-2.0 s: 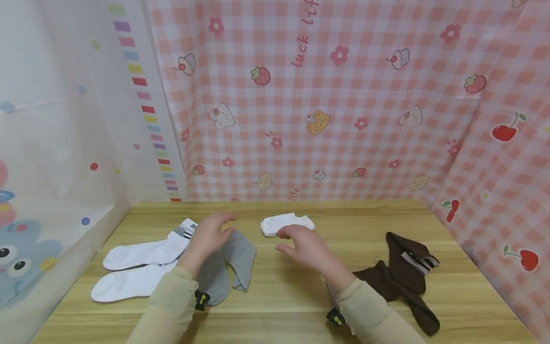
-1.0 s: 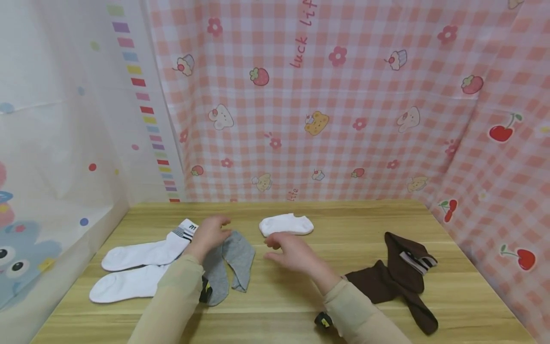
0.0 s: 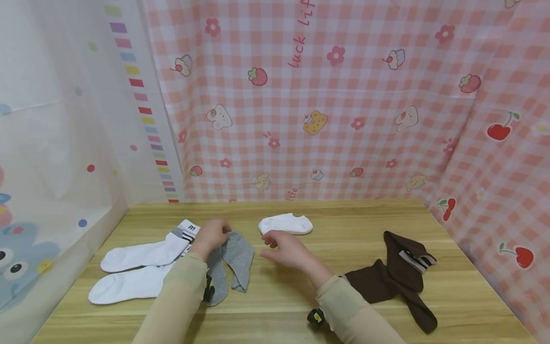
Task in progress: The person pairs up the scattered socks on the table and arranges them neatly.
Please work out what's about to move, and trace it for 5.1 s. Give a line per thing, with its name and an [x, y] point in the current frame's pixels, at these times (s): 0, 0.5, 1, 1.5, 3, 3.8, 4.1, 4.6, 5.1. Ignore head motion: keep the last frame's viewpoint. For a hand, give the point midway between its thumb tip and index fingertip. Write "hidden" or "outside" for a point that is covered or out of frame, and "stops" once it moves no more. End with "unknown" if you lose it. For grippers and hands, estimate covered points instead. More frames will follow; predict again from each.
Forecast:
gray ankle sock: [240, 255] [242, 254] [246, 251] [247, 252] [235, 255] [234, 253] [234, 249] [242, 239] [254, 230]
left hand: [230, 232] [237, 225] [240, 220] [241, 220] [224, 223] [216, 222] [211, 220] [212, 218] [222, 219]
right hand: [262, 243] [263, 242] [263, 240] [256, 243] [246, 258] [251, 258] [257, 250] [266, 235] [279, 219]

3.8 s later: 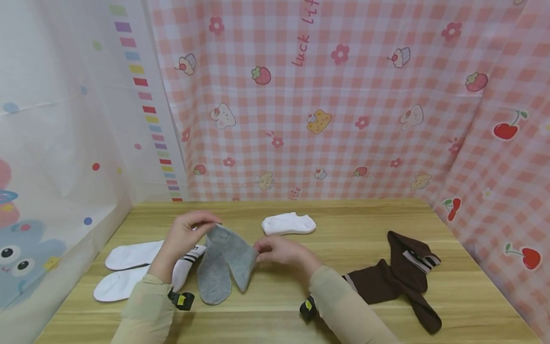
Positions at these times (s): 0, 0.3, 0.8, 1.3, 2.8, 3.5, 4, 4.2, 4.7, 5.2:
gray ankle sock: [237, 252] [237, 248] [245, 238] [258, 229] [293, 240] [296, 247] stops
left hand: [219, 220] [215, 219] [215, 217] [226, 218] [259, 235] [264, 241] stops
right hand: [255, 256] [260, 249] [269, 234] [283, 218] [306, 221] [309, 230] stops

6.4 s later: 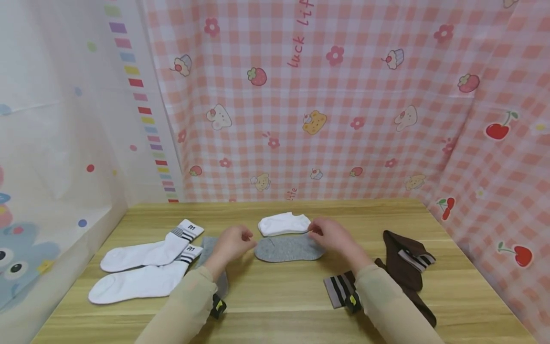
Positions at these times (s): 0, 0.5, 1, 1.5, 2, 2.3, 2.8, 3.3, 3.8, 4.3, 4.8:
gray ankle sock: [207, 249] [207, 249] [207, 249] [207, 249] [207, 249] [207, 249] [207, 249] [207, 249] [215, 270] [218, 265] [227, 267]
left hand: [254, 237] [249, 235] [237, 231] [220, 227] [211, 228] [210, 230] [218, 243] [223, 260] [225, 272] [232, 274] [238, 279]
right hand: [306, 230] [301, 233] [297, 234] [286, 234] [280, 233] [276, 234] [269, 234] [266, 234] [261, 233] [257, 235] [255, 236]

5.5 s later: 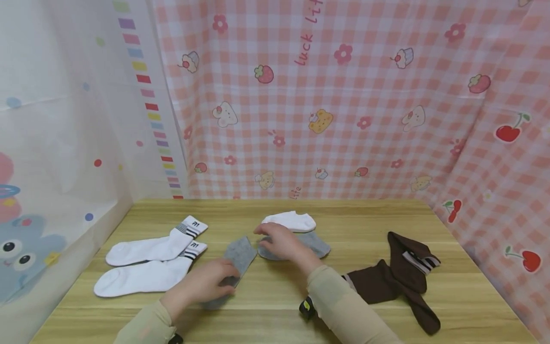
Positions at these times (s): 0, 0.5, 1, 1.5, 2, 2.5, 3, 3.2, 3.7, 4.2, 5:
left hand: [237, 279] [224, 273] [216, 283] [210, 299] [209, 301] [210, 299] [209, 294] [210, 293] [208, 291] [208, 290] [204, 279]
right hand: [257, 235] [254, 234] [251, 234] [247, 235] [246, 239] [247, 242] [246, 244] [246, 244] [246, 244] [249, 250] [247, 245]

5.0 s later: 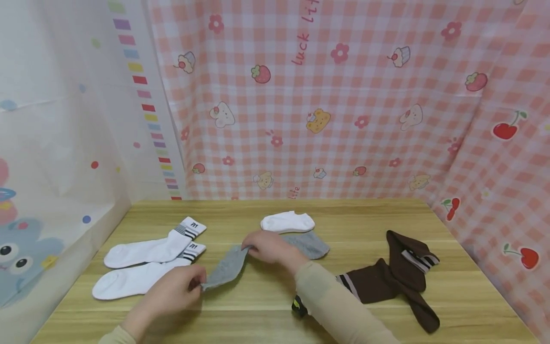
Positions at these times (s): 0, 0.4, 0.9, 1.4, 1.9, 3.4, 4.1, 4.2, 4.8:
gray ankle sock: [226, 268] [226, 255] [237, 245] [250, 239] [264, 234] [290, 240] [292, 244] stops
left hand: [203, 280] [199, 262] [203, 253] [217, 244] [231, 234] [260, 237] stops
right hand: [246, 246] [246, 235] [257, 226] [272, 220] [286, 217] [309, 227] [309, 232] stops

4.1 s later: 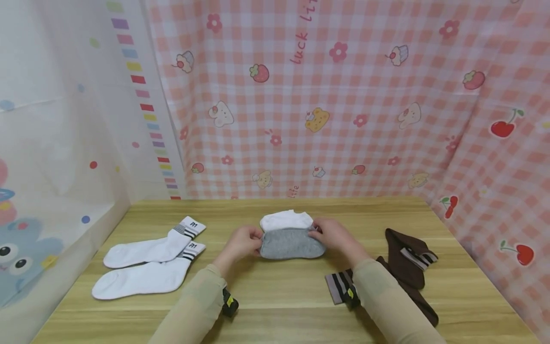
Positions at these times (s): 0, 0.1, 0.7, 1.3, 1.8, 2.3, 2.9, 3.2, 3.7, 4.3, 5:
left hand: [261, 240] [261, 241] [262, 238] [259, 240] [258, 240] [254, 241] [249, 238] [248, 237] [248, 237] [238, 241] [210, 237]
right hand: [308, 230] [308, 230] [308, 232] [309, 232] [310, 232] [313, 232] [324, 227] [332, 224] [345, 224] [343, 227] [329, 225]

